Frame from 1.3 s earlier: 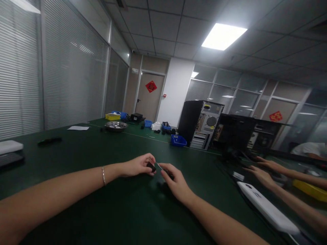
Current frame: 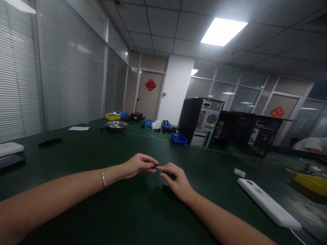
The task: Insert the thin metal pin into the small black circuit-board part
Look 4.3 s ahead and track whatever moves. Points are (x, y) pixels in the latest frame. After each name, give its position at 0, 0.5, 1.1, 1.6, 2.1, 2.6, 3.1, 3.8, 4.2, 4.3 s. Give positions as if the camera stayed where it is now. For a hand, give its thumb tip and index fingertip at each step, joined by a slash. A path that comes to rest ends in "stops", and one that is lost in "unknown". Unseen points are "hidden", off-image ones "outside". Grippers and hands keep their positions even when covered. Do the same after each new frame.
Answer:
small black circuit-board part: (155, 166) (152, 162) (152, 158) (155, 162) (156, 166) (156, 167) (156, 163) (156, 166) stops
left hand: (154, 165)/(158, 163) (153, 161)/(151, 157) (154, 165)/(155, 160) (156, 164)/(160, 159) (157, 164)/(159, 163) (156, 165)/(159, 164) (155, 162)/(159, 161) (156, 164)/(159, 164) stops

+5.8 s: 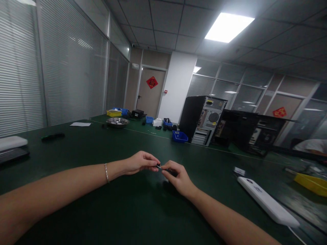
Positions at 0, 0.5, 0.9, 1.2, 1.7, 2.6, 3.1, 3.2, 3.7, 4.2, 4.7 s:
small screwdriver with thin metal tip: (166, 170) (166, 166) (167, 166) (167, 166) (166, 168) (166, 167) (166, 166) (166, 166) (168, 164) (169, 165) (165, 173)
small black circuit-board part: (158, 165) (154, 159) (156, 158) (158, 162) (158, 163) (158, 162) (158, 162) (159, 163) (153, 170) (158, 177) (157, 175)
left hand: (157, 164)/(160, 163) (156, 158)/(153, 153) (157, 164)/(160, 160) (157, 166)/(163, 160) (157, 164)/(162, 160) (157, 163)/(162, 160) (157, 163)/(161, 160) (158, 163)/(162, 162) (157, 167)/(161, 171) (162, 174)/(166, 177) (159, 187)/(158, 174)
right hand: (163, 171)/(160, 171) (164, 168)/(161, 167) (166, 168)/(162, 166) (165, 168)/(162, 167) (164, 169)/(162, 168) (164, 169)/(161, 168) (164, 168)/(161, 166) (165, 167)/(161, 166) (166, 166)/(163, 165) (167, 166)/(164, 164) (162, 184)/(161, 175)

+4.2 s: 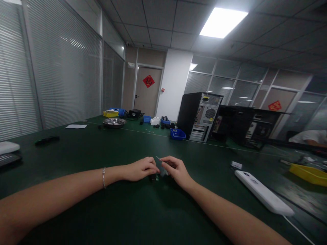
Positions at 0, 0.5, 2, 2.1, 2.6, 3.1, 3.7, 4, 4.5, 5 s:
small screwdriver with thin metal tip: (164, 163) (161, 171) (163, 166) (163, 166) (162, 168) (163, 168) (162, 165) (163, 162) (162, 164) (162, 165)
small black circuit-board part: (154, 176) (153, 173) (156, 166) (156, 166) (155, 161) hidden hidden hidden hidden hidden
small black circuit-board part: hidden hidden hidden hidden hidden hidden (123, 134) (151, 157) (152, 160) (153, 162)
left hand: (157, 172)/(161, 175) (155, 185)/(153, 172) (159, 176)/(159, 164) (159, 177)/(159, 163) (159, 163)/(161, 164) (116, 132)/(117, 131) (124, 135)/(127, 134) (151, 155)/(155, 154) (152, 158)/(155, 157) (152, 161)/(155, 158)
right hand: (162, 164)/(159, 162) (157, 182)/(157, 173) (159, 171)/(158, 164) (159, 171)/(158, 164) (159, 172)/(156, 161) (160, 171)/(156, 164) (159, 168)/(157, 163) (162, 164)/(158, 156) (160, 168)/(155, 159) (160, 169)/(154, 162)

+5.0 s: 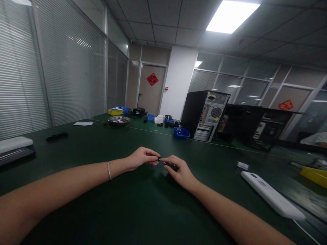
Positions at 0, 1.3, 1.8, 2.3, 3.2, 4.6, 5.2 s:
small black circuit-board part: (158, 159) (156, 156) (153, 151) (159, 156) (158, 158) (151, 165) (154, 164)
left hand: (158, 159)/(161, 156) (159, 156)/(154, 151) (158, 155)/(157, 150) (159, 160)/(164, 154) (158, 158)/(161, 155) (153, 181)/(156, 168) (153, 173)/(159, 162)
right hand: (166, 167)/(160, 159) (167, 165)/(162, 159) (167, 164)/(163, 159) (167, 166)/(161, 159) (166, 168)/(161, 161) (163, 174)/(163, 167) (161, 178)/(160, 170)

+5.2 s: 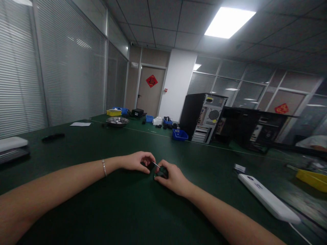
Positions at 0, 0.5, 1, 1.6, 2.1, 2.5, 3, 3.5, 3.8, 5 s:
small screwdriver with thin metal tip: (160, 168) (164, 164) (164, 164) (164, 167) (163, 166) (165, 167) (166, 163) (163, 165) stops
small black circuit-board part: (151, 166) (155, 166) (156, 165) (157, 164) (154, 154) hidden hidden hidden hidden hidden
left hand: (150, 175)/(156, 164) (156, 180)/(160, 164) (158, 177)/(160, 163) (160, 175)/(160, 163) (155, 157)/(157, 154) (116, 131)/(118, 130) (152, 155)/(156, 152) (153, 162)/(158, 157) (153, 160)/(158, 158) (152, 156)/(151, 151)
right hand: (158, 180)/(157, 172) (160, 172)/(160, 167) (160, 170)/(160, 166) (162, 172)/(160, 166) (162, 170)/(156, 164) (164, 170)/(159, 166) (164, 165)/(161, 158) (162, 168)/(156, 160) (162, 169)/(157, 162) (163, 168)/(158, 164)

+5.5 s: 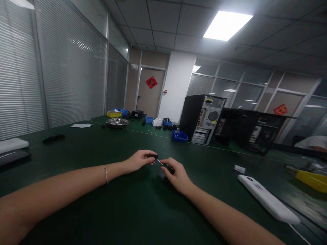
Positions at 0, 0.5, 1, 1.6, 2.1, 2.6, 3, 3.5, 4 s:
small black circuit-board part: (155, 157) (155, 163) (152, 156) (151, 159) (119, 131) hidden hidden hidden hidden
small black circuit-board part: hidden hidden hidden hidden hidden (119, 133) (157, 157) (154, 155) (158, 160)
left hand: (155, 160)/(159, 156) (155, 164)/(160, 160) (153, 158)/(154, 153) (153, 158)/(156, 154) (119, 129)/(122, 129) (120, 132)/(122, 131) (159, 160)/(162, 156) (156, 158)/(159, 153) (158, 161)/(161, 158)

